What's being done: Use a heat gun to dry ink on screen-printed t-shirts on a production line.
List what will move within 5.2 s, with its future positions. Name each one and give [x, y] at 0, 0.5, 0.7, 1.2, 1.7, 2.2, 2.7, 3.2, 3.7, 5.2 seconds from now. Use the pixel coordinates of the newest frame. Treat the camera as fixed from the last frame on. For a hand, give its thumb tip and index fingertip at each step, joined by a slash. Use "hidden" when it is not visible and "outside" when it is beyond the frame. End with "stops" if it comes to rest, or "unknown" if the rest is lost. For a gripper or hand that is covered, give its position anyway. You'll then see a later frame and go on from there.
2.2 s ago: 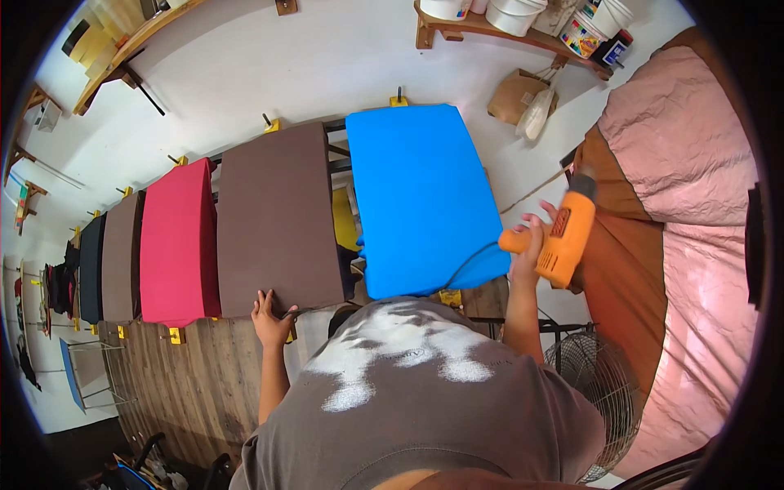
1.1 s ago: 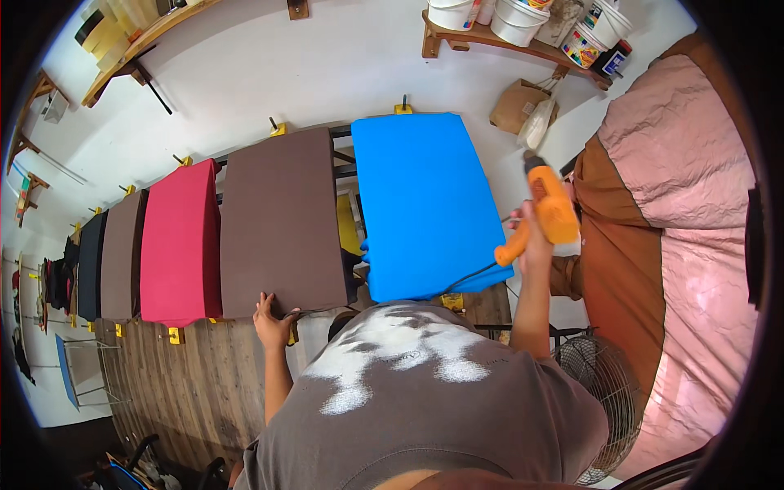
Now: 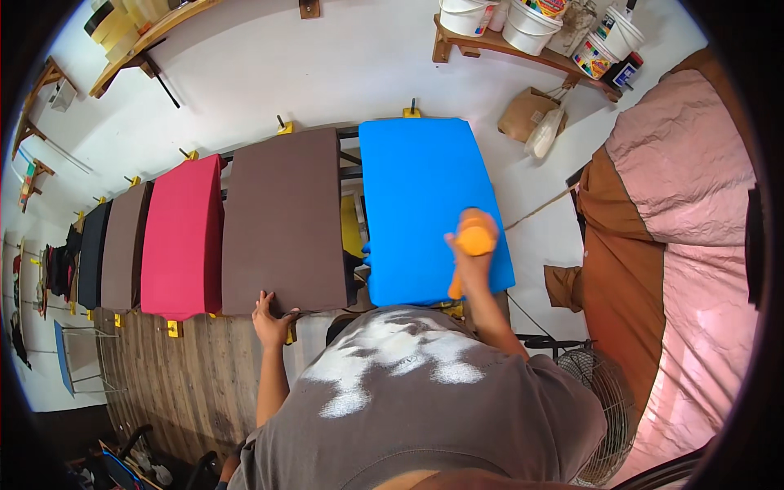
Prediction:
orange heat gun: [474, 236] [432, 240] [509, 231] [455, 226] [462, 204] [487, 199] [401, 208] [500, 197] [398, 189] [454, 129]
right hand: [450, 238]/[483, 218] [415, 254]/[424, 231] [490, 222]/[498, 222] [446, 237]/[459, 202] [445, 208]/[448, 200] [476, 201]/[497, 179] [389, 222]/[395, 191] [487, 195]/[510, 183] [391, 204]/[393, 169] [446, 132]/[469, 123]

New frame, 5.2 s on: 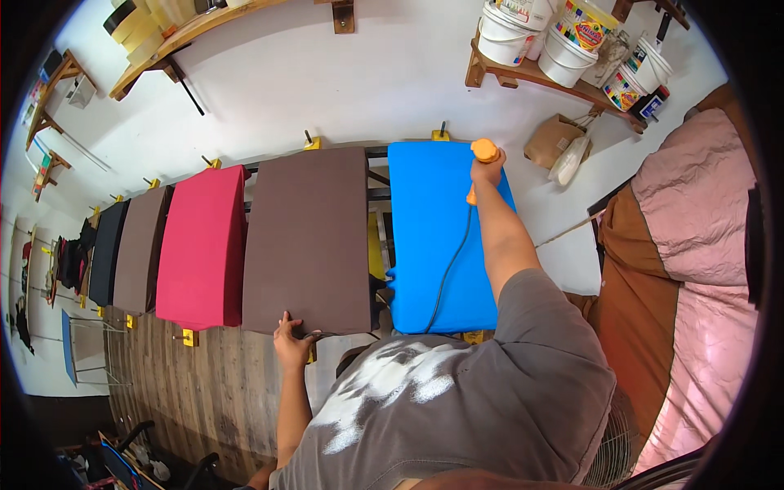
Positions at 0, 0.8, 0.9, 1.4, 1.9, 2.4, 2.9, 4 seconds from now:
orange heat gun: [483, 154] [414, 155] [440, 152] [503, 170] [378, 187] [435, 187] [473, 196] [540, 217]
right hand: [475, 157]/[498, 148] [397, 164]/[405, 149] [421, 156]/[427, 151] [484, 169]/[503, 163] [392, 194]/[379, 167] [446, 197]/[434, 171] [481, 208]/[474, 180] [521, 209]/[547, 200]

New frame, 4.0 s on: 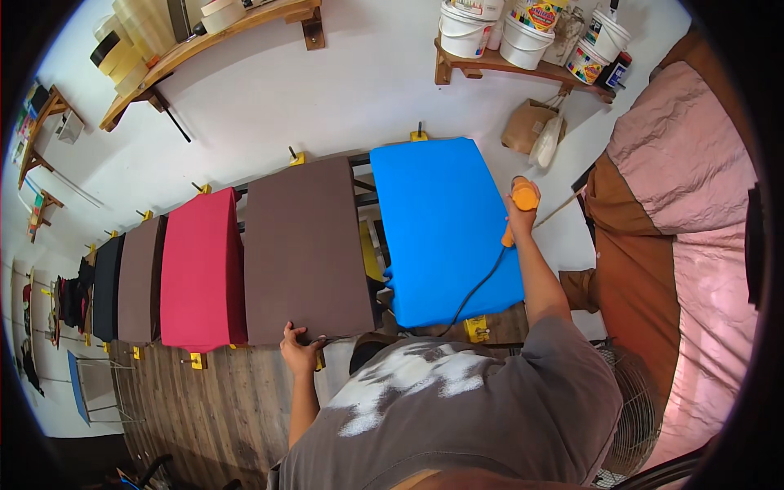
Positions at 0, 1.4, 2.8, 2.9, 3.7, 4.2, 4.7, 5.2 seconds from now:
orange heat gun: [523, 200] [406, 248] [511, 238] [516, 241] [527, 258] [448, 282] [514, 253] [475, 256]
right hand: [503, 195]/[527, 183] [394, 262]/[404, 227] [488, 231]/[511, 226] [497, 233]/[526, 230] [508, 250]/[536, 247] [437, 298]/[446, 262] [492, 251]/[517, 241] [457, 268]/[471, 244]

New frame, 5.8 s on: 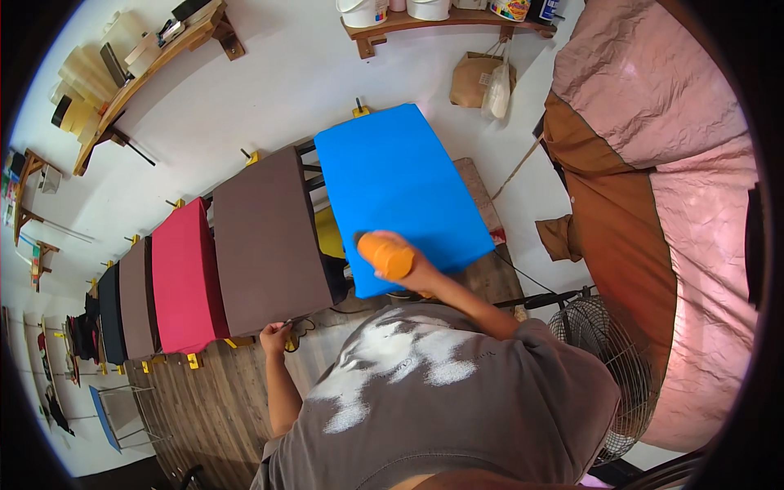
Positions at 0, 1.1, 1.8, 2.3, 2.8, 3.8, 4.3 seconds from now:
orange heat gun: [386, 256] [447, 222] [396, 269] [484, 243] [497, 247] [520, 261] [360, 341]
left hand: [289, 322]/[283, 324] [291, 324]/[285, 331] [292, 326]/[285, 334] [295, 325]/[287, 334] [292, 326]/[287, 334] [302, 329]/[295, 336] [305, 328]/[295, 338]
right hand: [380, 272]/[385, 231] [428, 233]/[436, 219] [395, 292]/[388, 255] [465, 258]/[476, 240] [476, 265]/[482, 245] [491, 261]/[510, 252] [361, 362]/[349, 321]

